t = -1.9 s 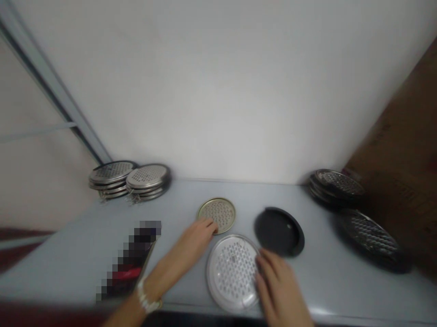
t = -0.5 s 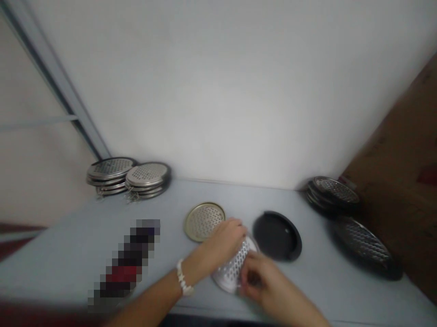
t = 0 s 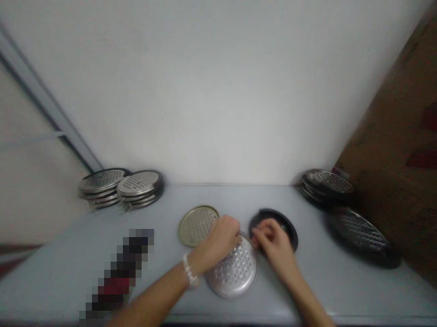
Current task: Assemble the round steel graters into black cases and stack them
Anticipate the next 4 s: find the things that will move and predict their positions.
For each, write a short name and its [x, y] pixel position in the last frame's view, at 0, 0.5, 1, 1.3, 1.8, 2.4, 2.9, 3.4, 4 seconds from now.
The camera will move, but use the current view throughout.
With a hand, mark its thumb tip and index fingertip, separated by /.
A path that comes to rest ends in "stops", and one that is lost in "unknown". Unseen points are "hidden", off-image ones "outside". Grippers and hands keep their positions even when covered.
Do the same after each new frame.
silver perforated grater lid: [231, 265] [231, 265] [231, 265] [231, 265] [231, 265] [231, 265] [230, 250] [198, 222] [198, 221]
left hand: [238, 237]/[236, 237] [237, 237]/[241, 240] [240, 236]/[238, 236] [239, 240]/[238, 237] [246, 234]/[251, 239] [194, 248]/[205, 240] [211, 271]/[217, 273] [182, 214]/[181, 213] [203, 233]/[198, 204]
right hand: [252, 227]/[259, 229] [254, 233]/[250, 236] [257, 231]/[250, 233] [256, 233]/[249, 234] [251, 235]/[244, 234] [256, 230]/[249, 230] [258, 228]/[252, 229] [256, 230]/[250, 230] [254, 235]/[245, 233]

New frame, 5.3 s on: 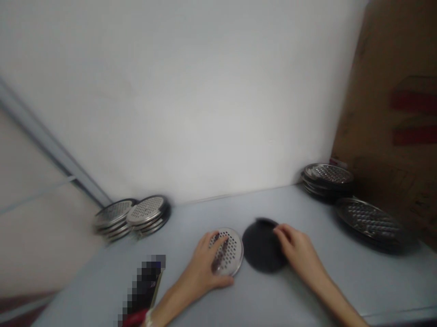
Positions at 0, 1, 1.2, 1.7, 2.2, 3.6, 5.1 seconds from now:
silver perforated grater lid: [225, 253] [238, 258] [244, 260] [258, 266] [242, 261] hidden hidden
round black case: [266, 245] [266, 263] [262, 264] [262, 270] [249, 270] [234, 253] [231, 254]
left hand: [229, 284]/[227, 238] [245, 288]/[240, 245] [244, 271]/[246, 245] [254, 254]/[256, 236] [249, 298]/[247, 254] [246, 262]/[248, 262] [241, 264]/[250, 255]
right hand: [276, 229]/[272, 235] [269, 230]/[266, 235] [267, 229]/[266, 238] [266, 228]/[266, 237] [271, 226]/[268, 233] [242, 275]/[245, 234] [247, 273]/[250, 294]

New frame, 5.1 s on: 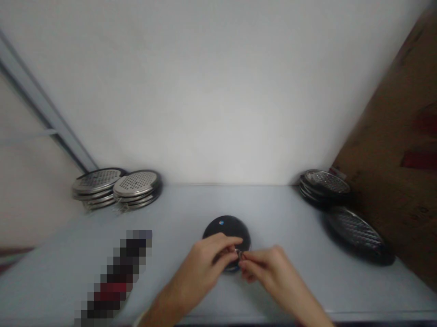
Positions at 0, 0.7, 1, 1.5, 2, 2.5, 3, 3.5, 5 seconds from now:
round black case: [227, 243] [227, 243] [227, 243] [227, 243] [226, 241] [224, 241] [224, 240] [224, 239] [107, 175]
left hand: [236, 253]/[246, 246] [245, 247]/[236, 244] [243, 242]/[232, 241] [239, 249]/[242, 252] [230, 260]/[236, 264] [229, 260]/[235, 268] [234, 255]/[235, 268] [233, 252]/[238, 258] [81, 170]/[84, 171]
right hand: [240, 262]/[239, 282] [244, 256]/[235, 263] [245, 255]/[236, 262] [232, 255]/[228, 260] [240, 258]/[232, 262] [243, 261]/[234, 267] [245, 256]/[235, 263] [246, 252]/[238, 260] [267, 276]/[262, 262]

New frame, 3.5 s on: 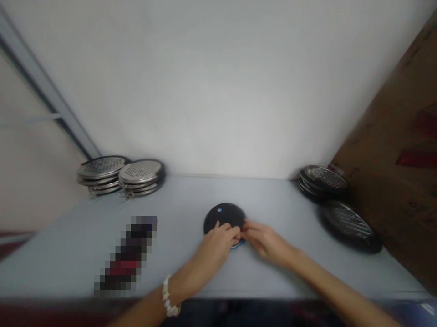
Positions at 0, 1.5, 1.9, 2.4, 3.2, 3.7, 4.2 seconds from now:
round black case: [225, 226] [112, 162] [125, 158] stops
silver perforated grater lid: hidden hidden hidden hidden [248, 232] [211, 234] [208, 226]
thin perforated steel disc: [350, 223] [350, 223] [350, 223] [344, 216] [247, 221] [214, 225] [210, 222]
plain round steel tray: hidden hidden hidden hidden [252, 229] [259, 226] [260, 224]
round black case: [350, 232] [350, 232] [350, 232] [343, 226] [262, 240] [286, 232] [288, 222]
left hand: [234, 238]/[238, 243] [87, 155]/[89, 157] unknown
right hand: [246, 237]/[238, 245] [266, 259]/[261, 247] [284, 247]/[281, 235] [367, 238]/[365, 240] [278, 232]/[273, 225] [296, 222]/[287, 219] [265, 223]/[266, 214]

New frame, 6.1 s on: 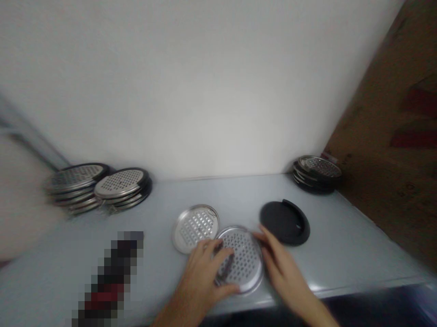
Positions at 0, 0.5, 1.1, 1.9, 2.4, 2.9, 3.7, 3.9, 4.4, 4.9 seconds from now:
silver perforated grater lid: [196, 229] [196, 229] [196, 229] [194, 225] [184, 217] [218, 246] [233, 261] stops
thin perforated steel disc: [237, 258] [233, 258] [233, 258] [234, 261] [234, 262] [237, 275] hidden hidden hidden hidden
plain round steel tray: [239, 261] [235, 260] [234, 261] [234, 263] [235, 264] [237, 279] [238, 281] [239, 283] [240, 286] [243, 283]
round black case: [285, 223] [285, 223] [285, 223] [285, 223] [285, 223] [285, 223] [285, 223] [285, 223] [285, 223] [276, 226]
left hand: [233, 291]/[232, 252] [220, 285]/[231, 248] [240, 284]/[253, 265] [193, 248]/[198, 248] [171, 220]/[169, 221] [199, 237]/[201, 241] [207, 248]/[214, 243] [214, 254]/[222, 240] [218, 269]/[220, 245] [235, 303]/[230, 246]
right hand: [265, 250]/[259, 227] [260, 257]/[252, 235] [262, 257]/[250, 237] [254, 261]/[248, 244] [252, 262]/[247, 244] [243, 308]/[251, 233] [247, 300]/[245, 245] [251, 293]/[245, 245] [242, 322]/[239, 256] [293, 221]/[290, 208]

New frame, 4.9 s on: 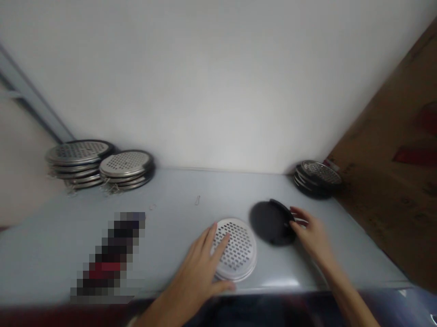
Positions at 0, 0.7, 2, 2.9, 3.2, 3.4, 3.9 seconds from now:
silver perforated grater lid: [233, 248] [232, 250] [242, 250] [244, 268] hidden hidden hidden
round black case: [273, 223] [285, 234] [252, 248] [256, 266] [246, 238] [235, 237] [232, 241]
small metal hook clip: [198, 200] [198, 200] [198, 200] hidden hidden hidden [220, 233]
left hand: [228, 288]/[228, 237] [226, 286]/[228, 237] [249, 299]/[244, 238] [195, 221]/[198, 219] [182, 226]/[188, 226] [179, 228]/[193, 219] [218, 229]/[215, 227]
right hand: [290, 220]/[288, 208] [295, 223]/[285, 205] [257, 233]/[255, 221] [256, 298]/[251, 278] [249, 211]/[245, 213] [228, 206]/[230, 214] [228, 229]/[226, 221]

